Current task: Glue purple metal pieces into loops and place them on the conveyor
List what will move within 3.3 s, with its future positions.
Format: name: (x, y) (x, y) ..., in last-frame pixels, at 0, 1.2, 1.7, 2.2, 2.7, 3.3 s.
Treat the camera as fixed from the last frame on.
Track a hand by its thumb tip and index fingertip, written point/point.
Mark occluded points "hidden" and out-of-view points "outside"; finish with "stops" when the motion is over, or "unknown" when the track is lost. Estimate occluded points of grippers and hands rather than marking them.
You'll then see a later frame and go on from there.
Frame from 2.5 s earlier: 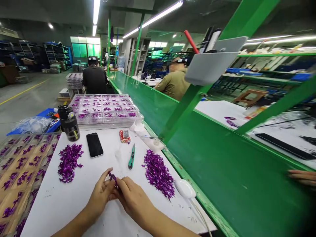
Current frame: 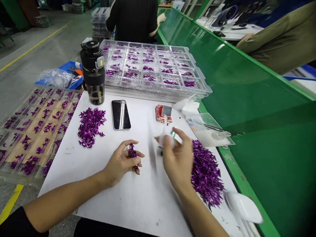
purple metal loop-shaped shell: (132, 157) (133, 162) (134, 160) (134, 162) (133, 160) (150, 173)
small purple metal piece: hidden (156, 149) (138, 153) hidden hidden hidden
left hand: (144, 157)/(137, 144) (147, 161)/(135, 148) (135, 147)/(135, 146) (137, 148)/(135, 148) (135, 147)/(134, 146) (153, 186)/(157, 165)

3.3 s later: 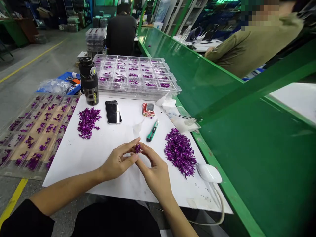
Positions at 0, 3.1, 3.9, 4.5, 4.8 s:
purple metal loop-shaped shell: (137, 149) (126, 150) (127, 150) (123, 141) (124, 142)
small purple metal piece: hidden hidden (102, 121) (130, 138) (129, 138)
left hand: (138, 155)/(141, 142) (136, 157)/(125, 154) (136, 159)/(133, 150) (128, 134)/(124, 132) (129, 138)/(125, 133)
right hand: (133, 155)/(134, 145) (100, 130)/(103, 131) (103, 120)/(102, 121) (131, 139)/(133, 142) (132, 142)/(127, 137)

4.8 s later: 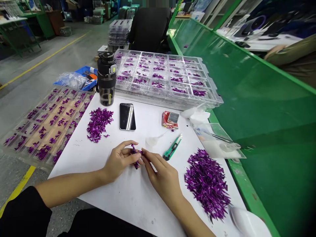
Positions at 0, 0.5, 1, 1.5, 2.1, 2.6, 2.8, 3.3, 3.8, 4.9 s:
purple metal loop-shaped shell: (135, 157) (132, 156) (132, 157) (136, 159) (134, 164) (137, 164) (138, 163) (138, 162) (137, 161) (142, 164)
thin metal needle: hidden hidden hidden hidden (239, 141) (214, 156) (153, 162) (153, 158) (151, 156) (252, 148)
left hand: (143, 155)/(138, 146) (143, 161)/(139, 148) (143, 162)/(142, 149) (146, 168)/(139, 140) (139, 168)/(143, 165) (136, 167)/(143, 165) (138, 167)/(144, 164) (137, 167)/(142, 163) (140, 168)/(140, 163) (145, 168)/(150, 155)
right hand: (144, 158)/(139, 150) (138, 157)/(137, 153) (138, 158)/(135, 156) (137, 160)/(135, 149) (245, 140)/(242, 143) (257, 147)/(253, 141) (167, 153)/(171, 153) (163, 153)/(169, 151) (161, 153)/(166, 151) (276, 153)/(255, 146)

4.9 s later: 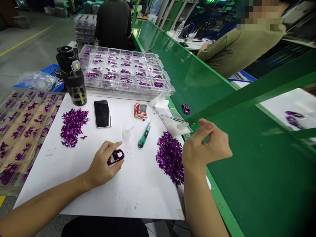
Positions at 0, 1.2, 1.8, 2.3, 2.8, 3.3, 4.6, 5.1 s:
purple metal loop-shaped shell: (116, 157) (116, 147) (163, 150) outside outside hidden hidden hidden
purple metal loop-shaped shell: (186, 109) (186, 109) (215, 133) (230, 146) (235, 131) (113, 163) (111, 147) (110, 148)
small white glue bottle: (126, 135) (126, 135) (126, 135) (126, 135) (126, 135) (126, 135) hidden (147, 164)
left hand: (122, 160)/(125, 146) (118, 147)/(115, 138) (114, 144)/(118, 140) (125, 159)/(129, 160) (124, 165)/(130, 170) (122, 152)/(119, 147) (124, 151)/(120, 137) (122, 149)/(119, 137)
right hand: (205, 123)/(194, 121) (117, 153)/(117, 149) (164, 160)/(168, 153) (221, 137)/(222, 144) (224, 135)/(224, 135) (121, 166)/(122, 163) unknown

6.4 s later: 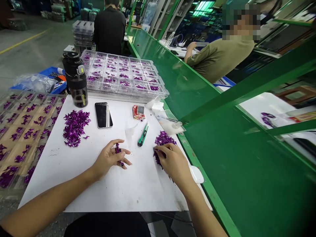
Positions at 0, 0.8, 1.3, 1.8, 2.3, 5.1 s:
purple metal loop-shaped shell: (119, 155) (113, 148) (112, 149) (113, 151) (115, 153) (115, 148)
small white glue bottle: (130, 132) (130, 132) (130, 132) (130, 132) (130, 132) (153, 141)
small purple metal piece: (155, 150) (117, 140) (113, 143) hidden hidden hidden
left hand: (127, 150)/(124, 142) (112, 137)/(114, 137) (113, 139)/(114, 140) (112, 140)/(114, 140) (114, 143)/(117, 143) (122, 148)/(118, 137)
right hand: (157, 150)/(153, 149) (121, 144)/(117, 142) (119, 148)/(112, 142) (112, 151)/(109, 143) (111, 149)/(113, 148) (147, 134)/(146, 134)

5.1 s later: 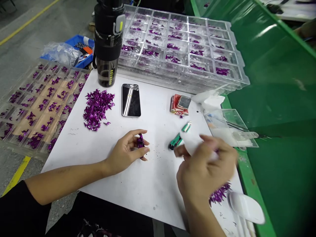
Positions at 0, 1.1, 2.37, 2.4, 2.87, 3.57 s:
purple metal loop-shaped shell: (141, 145) (141, 152) (140, 144) (140, 144) (142, 144) (142, 142)
small white glue bottle: (207, 153) hidden (159, 131) stops
small purple metal piece: hidden (125, 115) (144, 140) (144, 140) hidden hidden
left hand: (152, 149)/(147, 132) (152, 159)/(149, 150) (146, 149)/(146, 134) (146, 149)/(146, 134) (147, 151)/(149, 132) (151, 151)/(147, 134)
right hand: (200, 141)/(193, 138) (125, 119)/(122, 118) (143, 147)/(140, 141) (143, 146)/(140, 141) (146, 148)/(143, 142) (178, 135)/(175, 136)

